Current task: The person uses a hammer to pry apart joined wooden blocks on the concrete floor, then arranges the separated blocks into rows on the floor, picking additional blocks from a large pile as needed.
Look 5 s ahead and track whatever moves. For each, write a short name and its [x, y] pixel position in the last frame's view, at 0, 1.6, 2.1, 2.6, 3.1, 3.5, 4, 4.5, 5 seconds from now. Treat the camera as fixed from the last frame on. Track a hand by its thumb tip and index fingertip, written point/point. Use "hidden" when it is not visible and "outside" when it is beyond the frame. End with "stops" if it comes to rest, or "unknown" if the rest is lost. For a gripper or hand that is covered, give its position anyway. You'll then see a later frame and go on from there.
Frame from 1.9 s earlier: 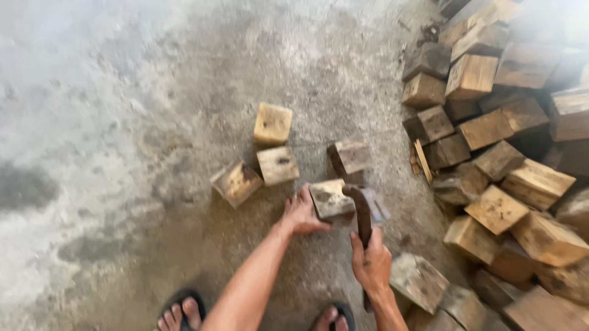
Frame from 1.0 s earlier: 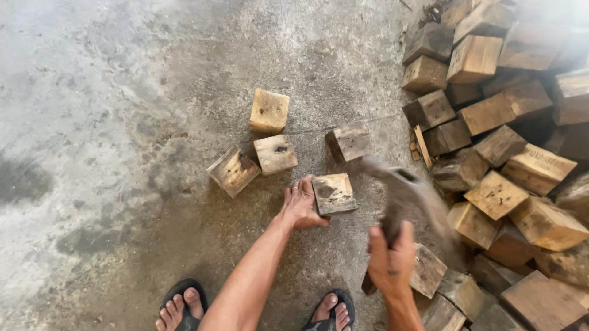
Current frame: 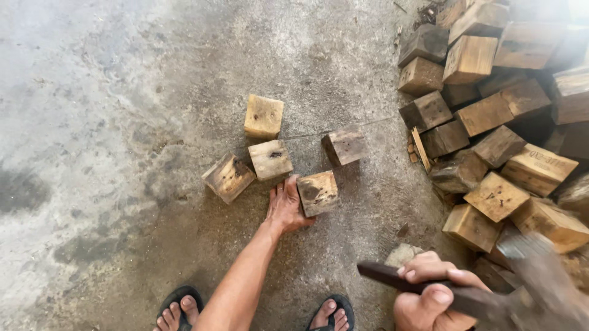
claw hammer with dark handle: [479, 302] [367, 267] outside [362, 305] outside outside outside outside outside
wooden block with dark stain and orange patch: [318, 193] [324, 209] [330, 214] [327, 215] [266, 209] [254, 192] [264, 182] [280, 185] [296, 185]
light tan wooden block with nail marks: [496, 197] [496, 197] [496, 197] [496, 197] [496, 197] [496, 197] [496, 197] [541, 256] [542, 306]
pale grey wooden block with dark knot: [270, 159] [270, 159] [270, 159] [270, 159] [246, 181] [241, 163] [286, 141] stops
yellowish wooden block: [264, 117] [264, 117] [264, 117] [264, 117] [264, 117] [241, 130] [270, 100] stops
left hand: [311, 221]/[297, 172] [320, 246]/[304, 194] [324, 251]/[310, 200] [323, 252]/[308, 204] [286, 246]/[255, 207] [274, 227]/[240, 194] [297, 220]/[275, 192] [306, 217]/[301, 181] [323, 215]/[317, 181]
right hand: [428, 285]/[442, 273] [360, 278]/[369, 274] outside [351, 315]/[349, 316] outside outside outside [514, 266]/[533, 229] [479, 315]/[518, 285]

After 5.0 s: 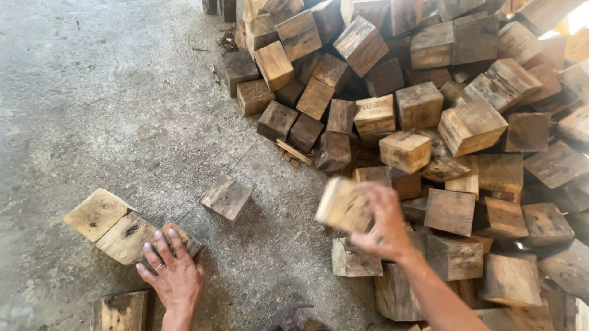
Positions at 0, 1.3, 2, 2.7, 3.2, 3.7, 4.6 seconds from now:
claw hammer with dark handle: [291, 319] [301, 304] [278, 243] [268, 234] [258, 239] [314, 244] [273, 243]
wooden block with dark stain and orange patch: [182, 242] [169, 224] stops
light tan wooden block with nail marks: [346, 205] [242, 233] [237, 241] [233, 234] [234, 233] stops
left hand: [202, 254]/[168, 231] [250, 259]/[215, 225] [252, 271]/[207, 240] [241, 263]/[198, 234] [244, 266]/[202, 234] [243, 259]/[198, 231] [245, 260]/[203, 228]
right hand: [355, 237]/[359, 193] [301, 313]/[298, 304] [279, 261]/[283, 260] [275, 257]/[283, 258] [272, 252]/[284, 249] [315, 239]/[303, 239] [262, 251]/[264, 252]

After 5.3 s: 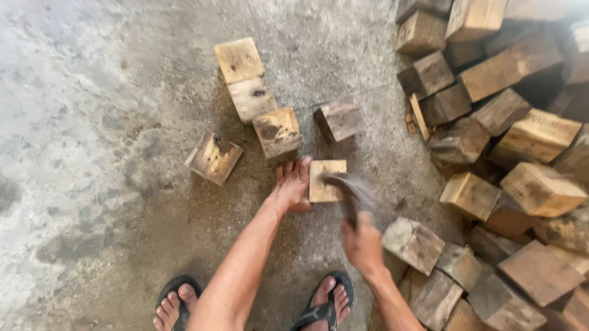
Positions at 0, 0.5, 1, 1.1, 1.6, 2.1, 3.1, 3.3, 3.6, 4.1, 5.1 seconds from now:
claw hammer with dark handle: [351, 207] [454, 283] [416, 232] [472, 280] [379, 218] [355, 215] [452, 239] [470, 289] [380, 212] [367, 221] [333, 267]
light tan wooden block with nail marks: [328, 181] [328, 181] [328, 180] [328, 181] [330, 181] [329, 183] [331, 183] [332, 183] [332, 181] [327, 184] [312, 186]
left hand: [308, 206]/[308, 157] [307, 208]/[309, 159] [310, 204]/[309, 156] [308, 208]/[308, 159] [311, 207]/[309, 158] [309, 207]/[309, 159] [315, 206]/[311, 159] [314, 209]/[312, 161] [322, 196]/[313, 154] [308, 205]/[306, 161] [313, 206]/[291, 167]
right hand: [345, 218]/[358, 219] [437, 282]/[445, 265] [391, 240]/[391, 233] [432, 276]/[430, 256] [367, 232]/[367, 234] [345, 219]/[355, 222] [433, 241]/[427, 231] [447, 278]/[440, 259] [364, 223]/[364, 230] [355, 224]/[364, 223] [323, 277]/[322, 284]

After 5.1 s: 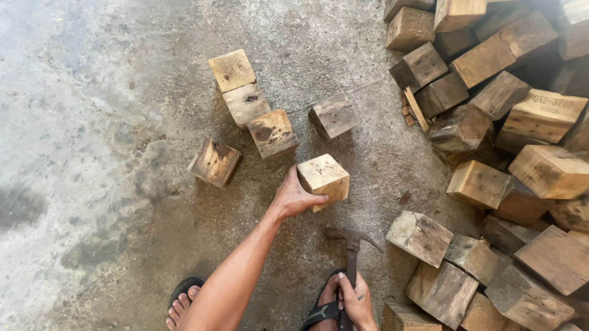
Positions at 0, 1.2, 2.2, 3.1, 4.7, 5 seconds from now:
claw hammer with dark handle: [352, 264] [461, 244] [344, 270] [343, 270] [513, 273] [376, 201]
light tan wooden block with nail marks: [323, 180] [333, 181] [338, 184] [313, 193] [332, 180] [332, 178]
left hand: [325, 200]/[301, 164] [322, 212]/[310, 163] [307, 172]/[344, 187] [287, 197]/[287, 200] [328, 209]/[307, 168] [331, 205]/[305, 166]
right hand: [341, 275]/[341, 282] [422, 244]/[426, 233] [340, 281]/[338, 288] [337, 280]/[337, 289] [496, 256]/[530, 259] [362, 206]/[370, 204]

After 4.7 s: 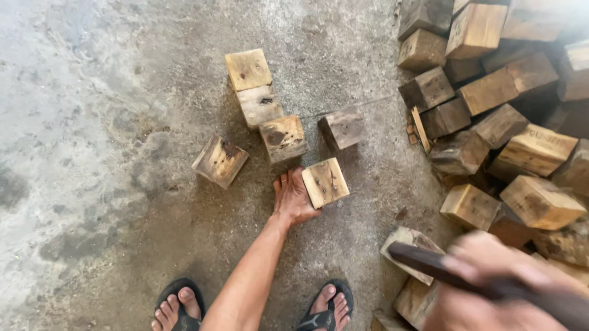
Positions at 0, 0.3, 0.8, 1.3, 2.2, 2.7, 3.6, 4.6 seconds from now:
claw hammer with dark handle: [497, 287] [367, 208] [487, 278] [471, 240] [490, 281] [393, 219] [493, 284] [406, 274]
right hand: [483, 269]/[514, 275] [354, 211]/[361, 210] [536, 289]/[524, 261] [445, 248]/[435, 237] [511, 275]/[509, 261] [381, 236]/[376, 233] [457, 274]/[472, 262] [369, 242]/[367, 238]

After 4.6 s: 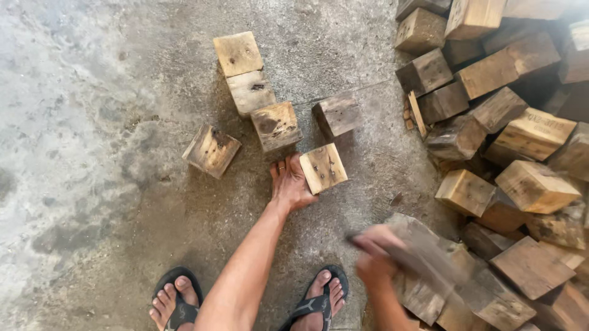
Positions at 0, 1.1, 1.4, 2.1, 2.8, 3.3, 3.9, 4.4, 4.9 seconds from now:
claw hammer with dark handle: [407, 257] [493, 284] [342, 199] [348, 204] [481, 265] [510, 272] [492, 228] [386, 195] [466, 284]
light tan wooden block with nail marks: [323, 168] [323, 168] [324, 169] [327, 168] [331, 168] [335, 167] stops
left hand: [315, 199]/[299, 154] [319, 197]/[299, 154] [320, 195]/[300, 153] [321, 200]/[302, 155] [324, 195]/[307, 153] [326, 197]/[308, 151] [328, 195]/[312, 151] stops
right hand: [370, 226]/[368, 222] [475, 275]/[486, 264] [349, 212]/[351, 212] [341, 219]/[347, 224] [469, 268]/[475, 249] [500, 251]/[500, 238] [445, 238]/[447, 225] [373, 223]/[380, 223] [406, 246]/[420, 239]

